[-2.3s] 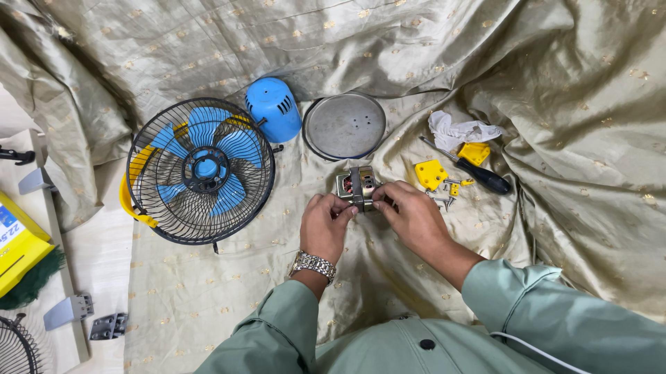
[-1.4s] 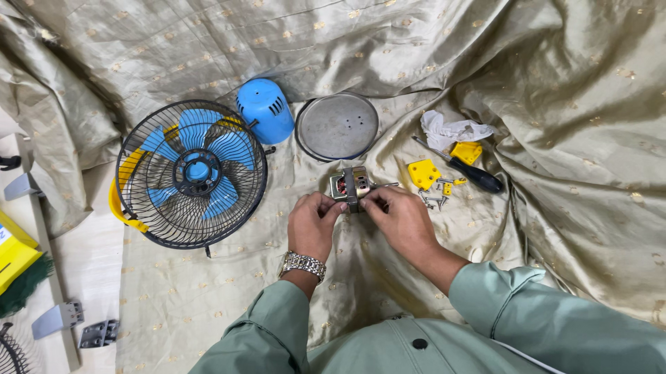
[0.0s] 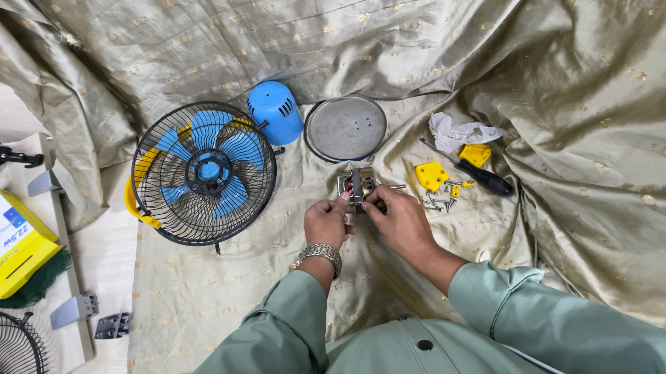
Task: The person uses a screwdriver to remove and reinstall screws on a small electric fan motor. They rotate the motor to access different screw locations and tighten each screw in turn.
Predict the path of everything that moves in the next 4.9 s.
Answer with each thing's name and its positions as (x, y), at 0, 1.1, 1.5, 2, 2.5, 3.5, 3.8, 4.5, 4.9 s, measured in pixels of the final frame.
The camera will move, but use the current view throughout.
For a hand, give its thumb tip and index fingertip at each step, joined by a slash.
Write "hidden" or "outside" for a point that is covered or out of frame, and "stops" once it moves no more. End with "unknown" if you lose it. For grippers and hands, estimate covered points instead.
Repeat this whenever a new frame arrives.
long metal screw: hidden hidden hidden hidden hidden hidden hidden (334, 213) (337, 234)
left hand: (348, 192)/(350, 211) (347, 202)/(347, 214) (347, 199)/(347, 207) (346, 199)/(349, 209) (348, 202)/(345, 208) (347, 203)/(346, 181) (345, 204)/(344, 187) (335, 203)/(335, 197) (338, 238)/(327, 231)

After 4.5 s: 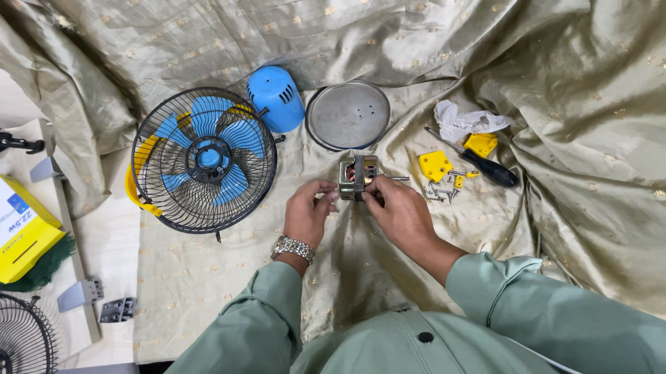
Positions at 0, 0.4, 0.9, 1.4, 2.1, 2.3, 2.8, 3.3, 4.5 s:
long metal screw: (334, 203) (337, 223) (329, 216) (317, 203) (327, 199) (328, 196) (333, 201) (338, 202) hidden
left hand: (336, 193)/(336, 186) (338, 228)/(328, 220) (332, 220)/(325, 217) (325, 201)/(322, 200) (339, 189)/(340, 185) (338, 188)/(337, 184) (346, 189)/(347, 187) stops

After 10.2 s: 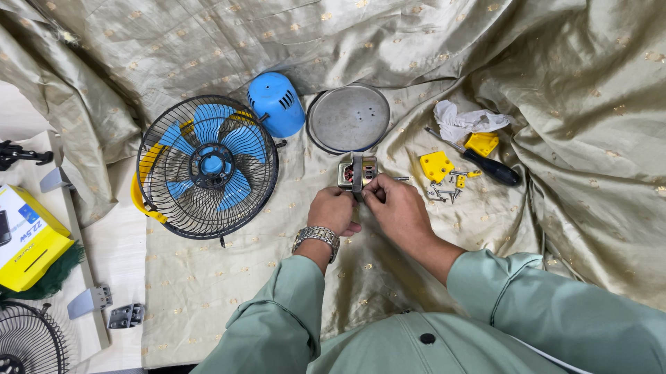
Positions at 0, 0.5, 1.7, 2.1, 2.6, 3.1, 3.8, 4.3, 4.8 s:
small metal fan motor: (358, 176) (358, 176) (356, 178) (356, 181) (365, 183) (374, 193) (376, 201) (379, 196) (379, 196)
left hand: (347, 192)/(355, 201) (347, 194)/(342, 197) (322, 193)/(334, 201) (325, 191)/(337, 194) (330, 170)/(343, 176) (349, 178)/(352, 180) (360, 167)/(364, 178) (359, 190)/(362, 169) (358, 188)/(362, 177)
right hand: (365, 193)/(370, 191) (364, 196)/(368, 191) (370, 189)/(342, 150) (372, 187)/(341, 161) (353, 199)/(392, 167) (356, 210)/(399, 178) (369, 164)/(365, 157) (375, 167)/(375, 161) (376, 170)/(372, 167)

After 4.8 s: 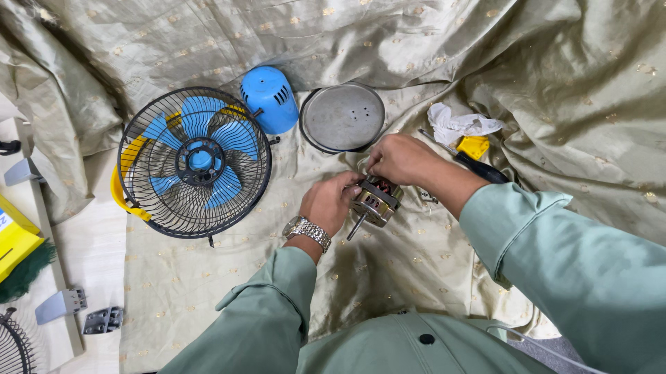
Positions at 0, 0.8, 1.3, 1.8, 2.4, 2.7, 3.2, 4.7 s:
right hand: (374, 171)/(369, 168) (371, 182)/(373, 180) (370, 178)/(369, 175) (379, 183)/(376, 181) (375, 170)/(374, 164) (371, 175)/(376, 172) (363, 174)/(372, 144) (374, 176)/(370, 175)

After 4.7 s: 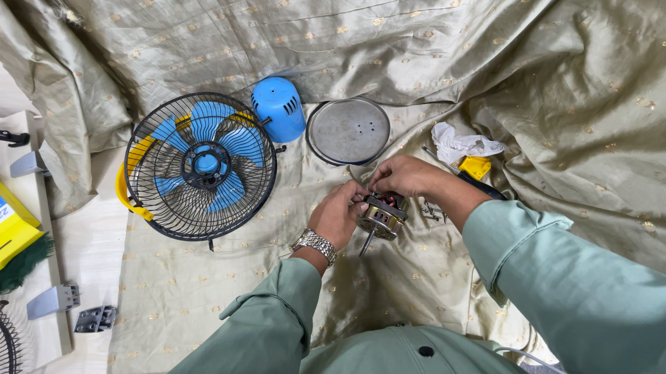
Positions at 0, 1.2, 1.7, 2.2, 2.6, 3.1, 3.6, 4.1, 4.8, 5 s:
small metal fan motor: (384, 213) (382, 215) (380, 216) (360, 205) (354, 203) (355, 197) stops
black-handled screwdriver: (468, 179) (468, 179) (468, 179) (468, 179) (468, 179) (466, 179) (471, 182) (471, 179) (449, 176) (434, 197)
left hand: (363, 206)/(362, 194) (364, 207)/(362, 194) (365, 205)/(368, 192) (352, 214)/(339, 211) (358, 214)/(346, 218) (359, 212)/(348, 220) (351, 211)/(340, 213) (344, 206)/(342, 219) stops
right hand: (378, 190)/(374, 188) (362, 183)/(367, 174) (375, 245)/(371, 179) (375, 213)/(321, 183) (366, 204)/(315, 209) (453, 173)/(448, 160) (466, 189)/(473, 171) (471, 190)/(484, 168) (455, 194)/(457, 179) (456, 216)/(448, 200)

